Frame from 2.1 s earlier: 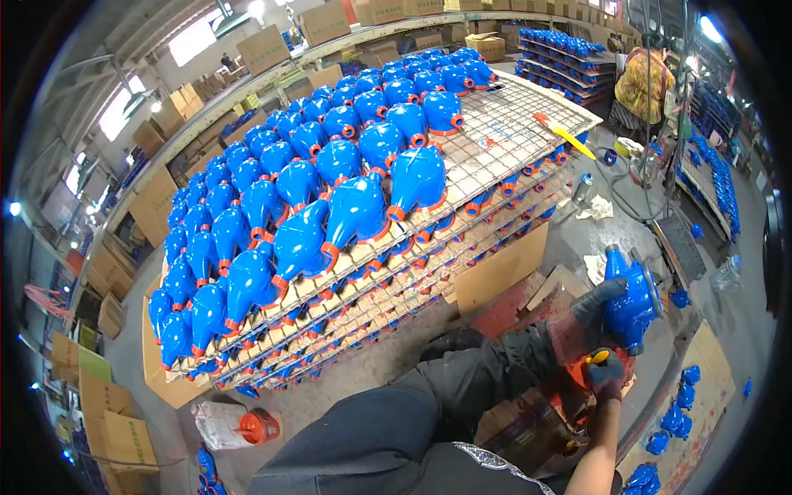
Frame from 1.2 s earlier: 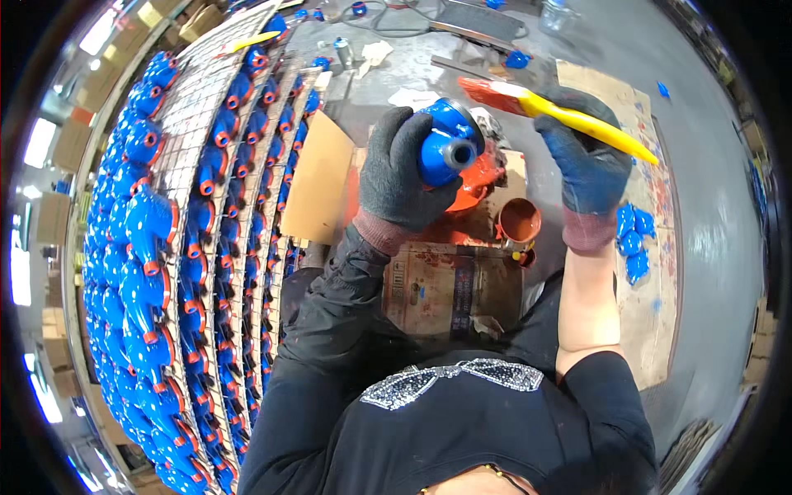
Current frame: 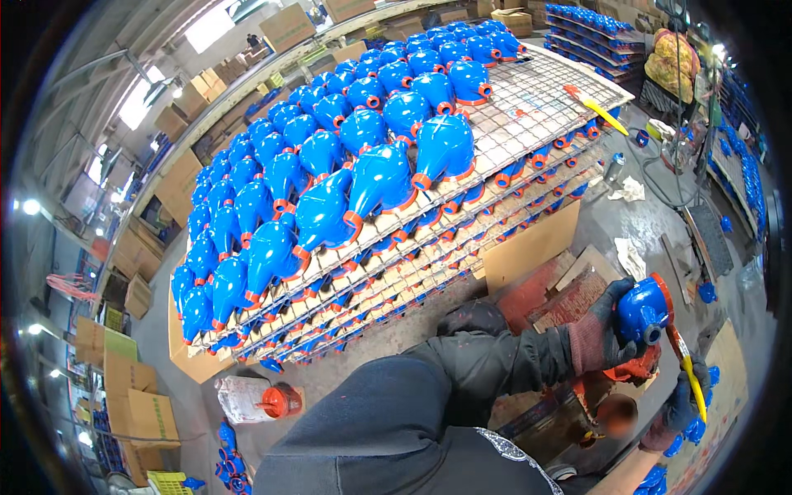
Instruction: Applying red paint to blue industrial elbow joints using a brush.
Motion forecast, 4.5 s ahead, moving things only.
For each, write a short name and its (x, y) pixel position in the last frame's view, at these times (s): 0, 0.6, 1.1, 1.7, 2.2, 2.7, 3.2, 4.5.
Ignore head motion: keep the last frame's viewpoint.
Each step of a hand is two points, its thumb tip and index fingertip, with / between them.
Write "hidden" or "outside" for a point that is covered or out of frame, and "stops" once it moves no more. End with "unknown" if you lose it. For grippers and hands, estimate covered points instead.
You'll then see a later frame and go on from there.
yellow-handled paintbrush: (684, 361) (661, 362) (622, 359) (683, 371) (706, 387) (697, 386) (692, 390) (694, 375)
blue elbow joint: (643, 311) (649, 316) (646, 293) (653, 337) (650, 371) (644, 376) (652, 346) (635, 316)
left hand: (629, 275)/(655, 306) (654, 334)/(653, 296) (647, 327)/(645, 281) (638, 354)/(663, 319) (626, 385)/(662, 370) (619, 383)/(658, 376) (637, 366)/(661, 322) (641, 290)/(650, 299)
right hand: (683, 379)/(694, 367) (661, 368)/(666, 357) (618, 366)/(623, 355) (679, 382)/(689, 370) (697, 392)/(712, 379) (688, 383)/(696, 375) (685, 389)/(696, 380) (688, 384)/(702, 374)

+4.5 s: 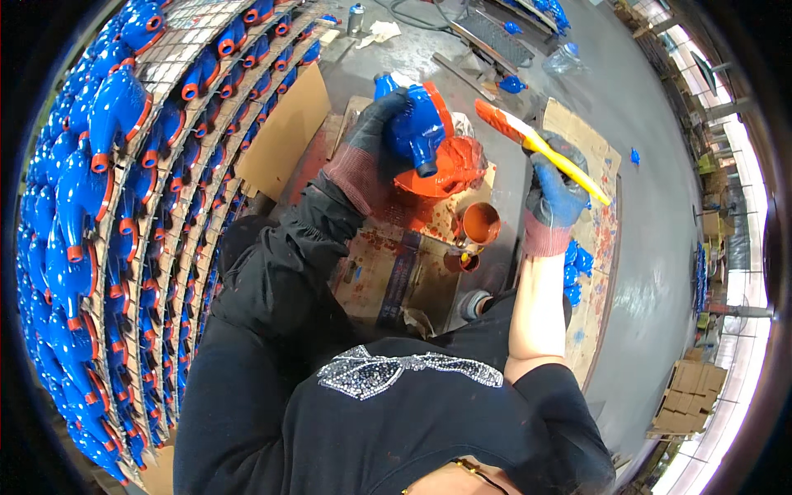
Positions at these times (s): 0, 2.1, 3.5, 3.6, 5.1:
yellow-handled paintbrush: (540, 146) (443, 178) (525, 157) (528, 159) (510, 176)
blue elbow joint: (415, 121) (391, 96) (444, 158) (444, 160) (398, 91)
left hand: (401, 90)/(426, 96) (367, 66)/(415, 70) (446, 183)/(434, 133) (454, 179)/(438, 139) (348, 64)/(413, 75)
right hand: (538, 158)/(551, 141) (441, 185)/(438, 179) (514, 163)/(518, 147) (519, 163)/(525, 148) (498, 181)/(500, 163)

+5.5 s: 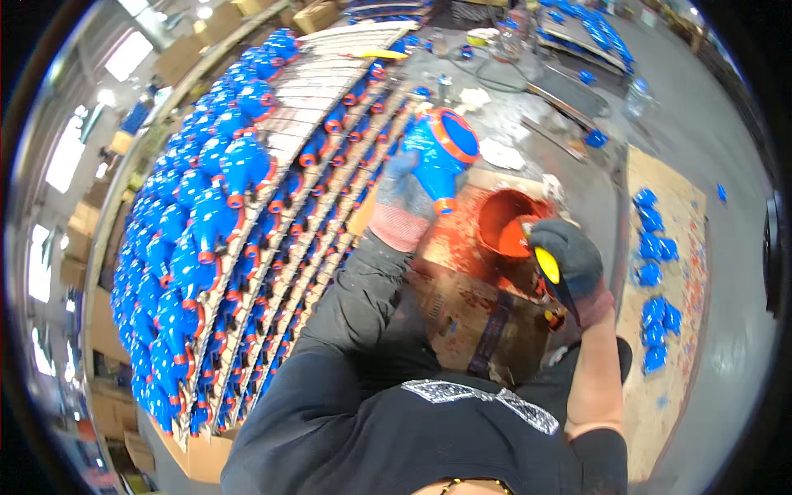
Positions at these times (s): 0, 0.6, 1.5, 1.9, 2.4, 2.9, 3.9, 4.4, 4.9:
yellow-handled paintbrush: (542, 255) (543, 251) (599, 251) (652, 313) (655, 370) (647, 382) (609, 184) (548, 197) (513, 224)
blue elbow joint: (441, 151) (290, 105) (280, 118) stops
blue elbow joint: (653, 359) (653, 359) (653, 359) (656, 356) (659, 352) (651, 361) (588, 266) (480, 156) (452, 147)
left hand: (411, 151)/(440, 121) (305, 111)/(287, 83) (531, 195)/(536, 164) (533, 190)/(542, 184) (524, 168)/(537, 168) (539, 183)/(543, 177) (580, 256)/(594, 245) (446, 139)/(496, 137) (415, 122)/(460, 111)
right hand: (544, 253)/(538, 239) (545, 247)/(539, 236) (591, 248)/(595, 239) (641, 313)/(651, 298) (655, 361)/(660, 361) (650, 376)/(650, 373) (590, 190)/(599, 181) (532, 204)/(539, 202) (510, 237)/(510, 229)

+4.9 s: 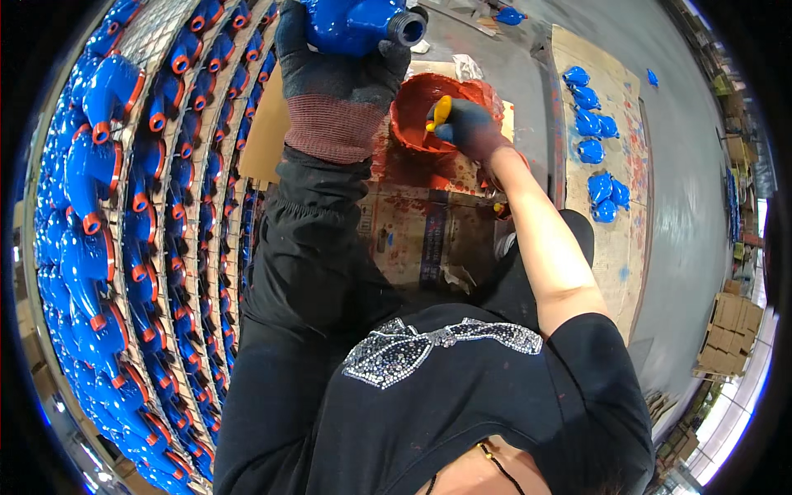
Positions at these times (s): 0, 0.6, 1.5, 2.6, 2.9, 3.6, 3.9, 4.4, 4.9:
yellow-handled paintbrush: (439, 114) (592, 69) (578, 92) (564, 80) (585, 97) (549, 116) (543, 95) (553, 75) (546, 89)
blue elbow joint: (356, 22) (476, 41) (444, 50) (497, 134) (490, 111) (389, 77) (358, 72) (409, 98) (441, 101)
left hand: (286, 3)/outside (470, 93)/(415, 19) (393, 32)/(432, 39) (449, 168)/(493, 109) (445, 140)/(467, 78) (335, 60)/(408, 59) (312, 61)/(398, 53) (415, 80)/(400, 63) (444, 130)/(419, 77)
right hand: (438, 129)/(436, 121) (577, 73)/(590, 51) (569, 100)/(590, 83) (542, 88)/(548, 65) (555, 102)/(566, 76) (525, 121)/(542, 99) (532, 109)/(557, 99) (542, 85)/(554, 58) (524, 100)/(531, 75)

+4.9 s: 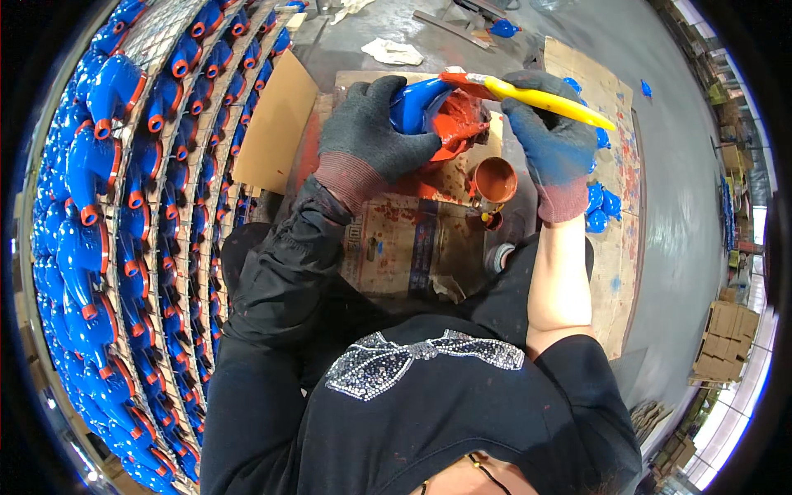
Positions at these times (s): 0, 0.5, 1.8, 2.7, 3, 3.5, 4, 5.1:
yellow-handled paintbrush: (526, 95) (520, 84) (502, 94) (521, 99) (517, 90) (510, 97) (510, 143) (479, 130)
blue elbow joint: (418, 106) (405, 137) (426, 126) (402, 114) (420, 119) (366, 75) (375, 66) (322, 13)
left hand: (426, 137)/(404, 86) (356, 86)/(419, 90) (430, 151)/(411, 94) (346, 76)/(424, 66) (367, 83)/(431, 74) (310, 63)/(368, 44) (317, 50)/(376, 42) outside/(322, 0)
right hand: (504, 107)/(511, 82) (532, 106)/(536, 78) (491, 106)/(493, 85) (510, 105)/(493, 89) (510, 103)/(493, 89) (524, 113)/(523, 92) (517, 152)/(513, 132) (476, 129)/(465, 107)

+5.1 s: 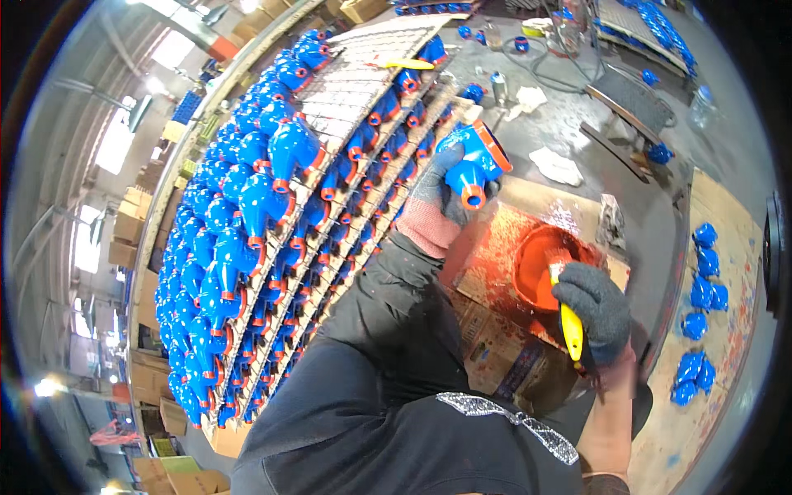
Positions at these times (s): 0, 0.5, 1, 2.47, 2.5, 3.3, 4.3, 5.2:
yellow-handled paintbrush: (567, 312) (572, 287) (566, 288) (663, 431) (662, 429) (671, 395) (675, 340) (559, 270)
blue elbow joint: (471, 161) (320, 64) (309, 92) hidden hidden hidden hidden hidden
blue elbow joint: (683, 392) (683, 392) (683, 392) (683, 392) (683, 392) (684, 392) (604, 372) (461, 203)
left hand: (460, 149)/(476, 142) (332, 62)/(322, 55) (320, 90)/(306, 82) (516, 397)/(537, 380) (523, 398)/(545, 383) (557, 386)/(573, 367) (587, 404)/(634, 330) (394, 185)/(460, 164)
right hand: (567, 309)/(561, 290) (571, 291)/(566, 270) (566, 288)/(559, 275) (656, 426)/(668, 419) (657, 422)/(667, 418) (672, 386)/(675, 392) (645, 340)/(656, 331) (550, 288)/(551, 277)

